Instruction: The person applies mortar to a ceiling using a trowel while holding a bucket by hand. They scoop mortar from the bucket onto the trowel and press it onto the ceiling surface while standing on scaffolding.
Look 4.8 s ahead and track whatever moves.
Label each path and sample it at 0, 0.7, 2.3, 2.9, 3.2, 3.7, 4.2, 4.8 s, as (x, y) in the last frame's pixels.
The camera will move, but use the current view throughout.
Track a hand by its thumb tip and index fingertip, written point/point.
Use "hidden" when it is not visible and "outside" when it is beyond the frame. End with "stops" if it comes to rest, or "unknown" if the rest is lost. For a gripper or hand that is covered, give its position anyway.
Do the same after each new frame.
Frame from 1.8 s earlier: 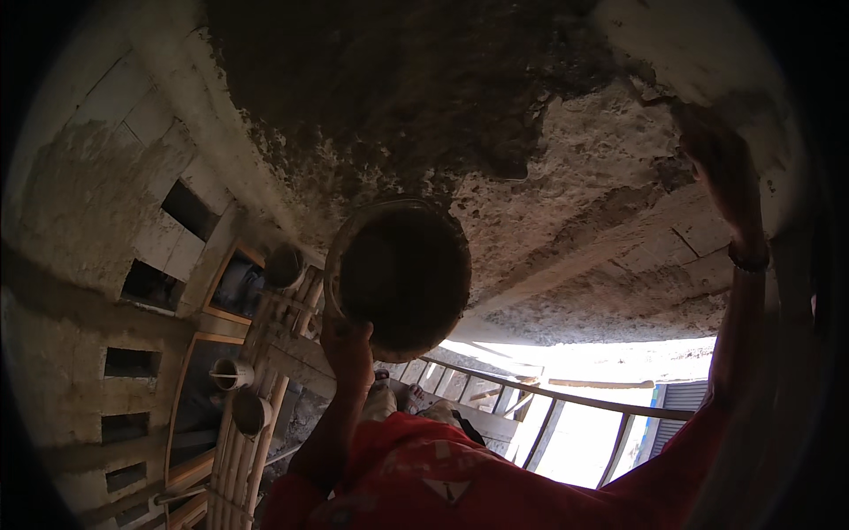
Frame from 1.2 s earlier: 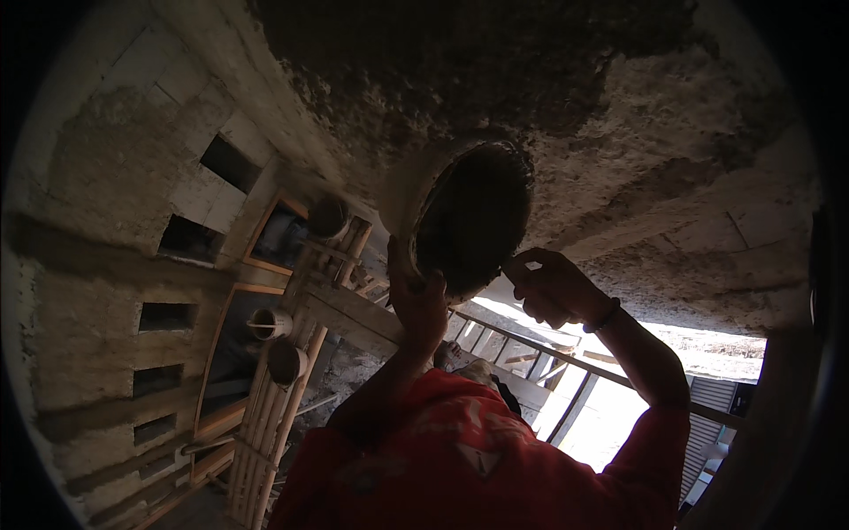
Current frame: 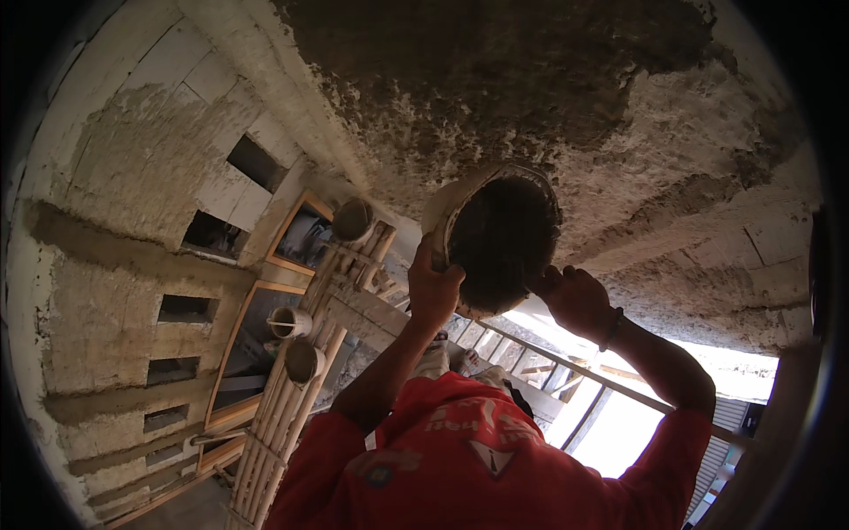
mortar-stained plastic bucket: (494, 238) (493, 234) (516, 227) (492, 209) (463, 222) (467, 233) (469, 222) (468, 230)
trowel with wooden handle: (528, 278) (528, 277) (557, 256) (560, 228) (645, 199) hidden (510, 262) (507, 204)
left hand: (457, 271)/(445, 237) (466, 272)/(443, 240) (482, 283)/(465, 233) (453, 262)/(432, 231) (432, 269)/(408, 239) (435, 282)/(414, 254) (445, 281)/(410, 247) (421, 270)/(399, 231)
right hand: (558, 291)/(532, 271) (544, 295)/(539, 278) (567, 268)/(559, 248) (601, 279)/(604, 229) (723, 265)/(728, 187) unknown

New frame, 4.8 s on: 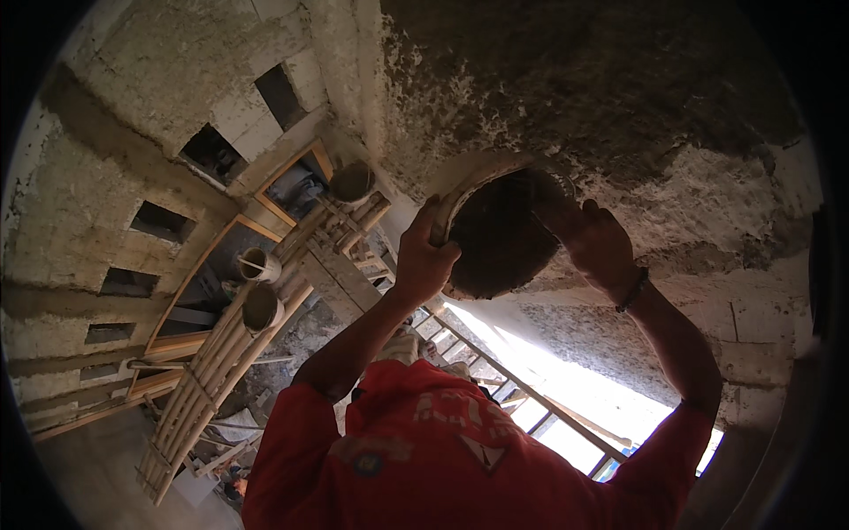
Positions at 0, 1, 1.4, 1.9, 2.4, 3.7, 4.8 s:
mortar-stained plastic bucket: (496, 225) (515, 189) (417, 187) (345, 260) (334, 296) (300, 377) hidden
trowel with wooden handle: (547, 212) (528, 244) (508, 222) (628, 50) (497, 213) (453, 259) (473, 349)
left hand: (450, 246)/(438, 203) (469, 229)/(469, 184) (384, 232)/(369, 206) (323, 300)/(304, 281) (325, 329)/(324, 329) (324, 406)/(314, 417) (338, 242)/(331, 239)
right hand: (565, 239)/(539, 213) (535, 268)/(532, 236) (558, 269)/(557, 220) (638, 73)/(641, 60) (536, 237)/(532, 217) (464, 269)/(464, 259) (469, 359)/(472, 362)

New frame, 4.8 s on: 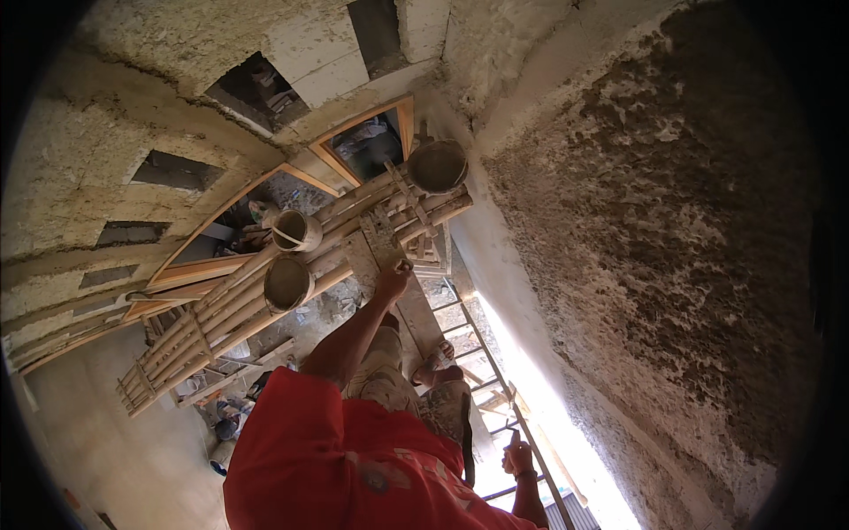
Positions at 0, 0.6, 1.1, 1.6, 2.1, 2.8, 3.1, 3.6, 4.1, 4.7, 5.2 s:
trowel with wooden handle: (515, 437) hidden hidden (447, 495) (516, 431) (439, 316) (417, 291) (397, 285) (411, 301) (384, 284) (398, 295)
mortar-stained plastic bucket: (436, 167) (436, 167) (437, 169) (423, 199) (393, 261) (392, 292) (397, 292) (400, 294) (401, 290) stops
left hand: (411, 273)/(400, 259) (465, 184)/(454, 171) (454, 152)/(449, 156) (423, 186)/(420, 196) (385, 254)/(386, 265) (390, 300)/(395, 304) (376, 309)/(380, 311) (368, 312)/(367, 308) (365, 310)/(365, 305) (367, 310)/(362, 302) (365, 307)/(360, 295)
right hand: (507, 446)/(509, 450) (465, 453)/(466, 456) (456, 450)/(457, 452) (451, 488)/(453, 490) (510, 454)/(513, 457) (450, 340)/(449, 328) (421, 296)/(421, 294) (401, 293)/(405, 293) (418, 306)/(421, 305) (391, 281)/(390, 280) (410, 301)/(411, 298)

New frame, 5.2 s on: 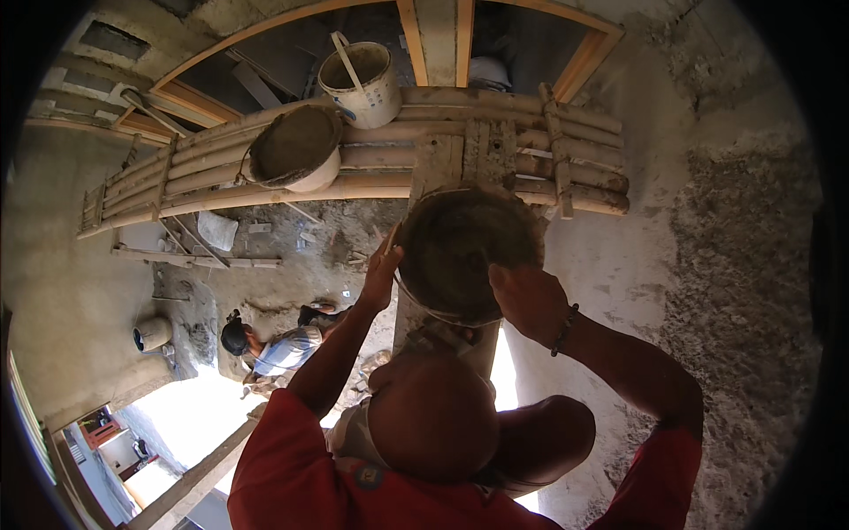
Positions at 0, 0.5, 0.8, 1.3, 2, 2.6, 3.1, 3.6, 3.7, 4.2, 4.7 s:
trowel with wooden handle: (487, 262) (480, 235) (436, 228) (460, 244) (506, 282) (505, 231) (484, 223) (441, 248) (457, 240) (467, 261) (489, 275)
left hand: (400, 248)/(402, 225) (405, 250)/(405, 221) (403, 244)/(401, 218) (412, 273)/(410, 256) (410, 268)/(408, 250) (407, 242)/(412, 223) (408, 231)/(412, 209) (400, 245)/(408, 232) (402, 240)/(411, 227) (408, 237)/(407, 222) (410, 276)/(406, 256)
right hand: (504, 289)/(509, 284) (514, 251)/(516, 251) (450, 241)/(458, 243) (442, 255)/(449, 243) (501, 291)/(512, 285) (486, 239)/(497, 231) (470, 230)/(482, 219) (426, 256)/(431, 249) (433, 256)/(440, 248) (454, 274)/(463, 268) (479, 286)/(489, 280)

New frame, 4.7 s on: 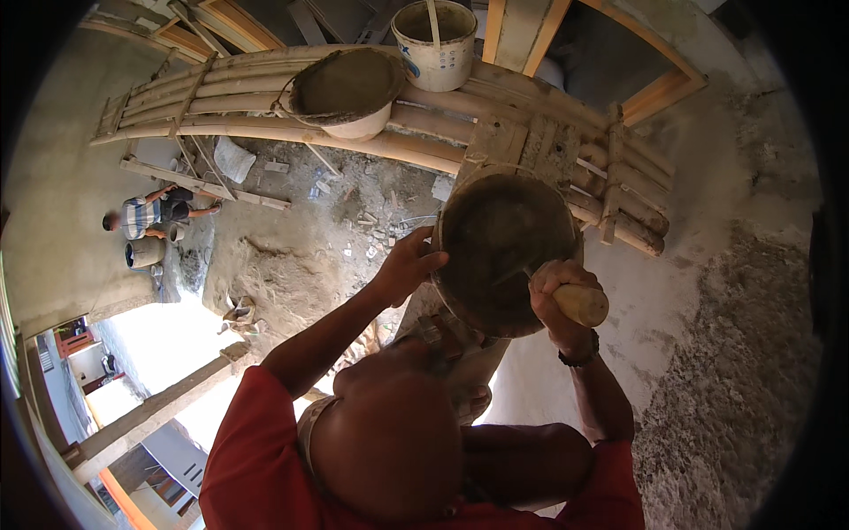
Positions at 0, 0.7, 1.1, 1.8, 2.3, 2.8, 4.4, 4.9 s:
trowel with wooden handle: (544, 286) (569, 202) (488, 271) (546, 262) (560, 255) (550, 225) (526, 229) (551, 230)
left hand: (449, 258)/(447, 235) (434, 248)/(450, 237) (439, 248)/(447, 235) (442, 245)/(439, 250) (449, 231)/(447, 237) (480, 170)/(479, 170) (500, 166)/(498, 162) (474, 169)/(468, 161)
right hand: (530, 295)/(544, 292) (557, 195)/(572, 191) (468, 286)/(480, 276) (530, 276)/(546, 266) (536, 261)/(545, 257) (528, 230)/(537, 226) (501, 240)/(512, 234) (527, 239)/(540, 231)

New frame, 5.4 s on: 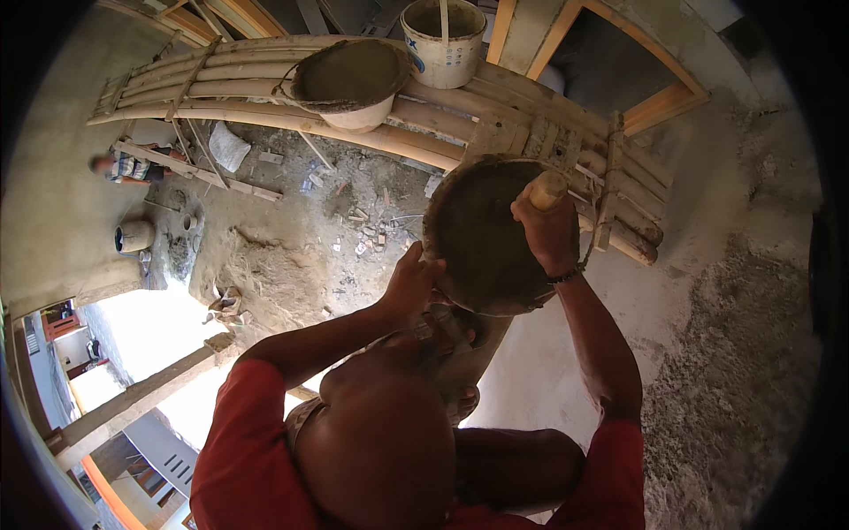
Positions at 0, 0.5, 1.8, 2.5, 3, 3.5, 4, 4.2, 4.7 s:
trowel with wooden handle: (539, 197) (520, 180) (545, 217) (527, 223) (547, 232) (515, 176) (551, 221) (548, 220) (551, 176)
mortar-stained plastic bucket: (500, 235) (504, 232) (504, 225) (505, 224) (512, 221) (510, 221) (506, 219) stops
left hand: (445, 259)/(447, 248) (449, 185)/(457, 184) (475, 154)/(479, 155) (462, 252)/(453, 235) (454, 210)/(453, 202) (453, 207)/(454, 205) (453, 192)/(453, 190) (454, 187)/(457, 180) (461, 153)/(470, 161)
right hand: (518, 201)/(525, 197) (492, 188)/(507, 185) (526, 228)/(538, 223) (509, 229)/(520, 227) (522, 237)/(532, 231) (489, 184)/(501, 181) (528, 234)/(543, 231) (530, 235)/(543, 228) (540, 189)/(559, 180)

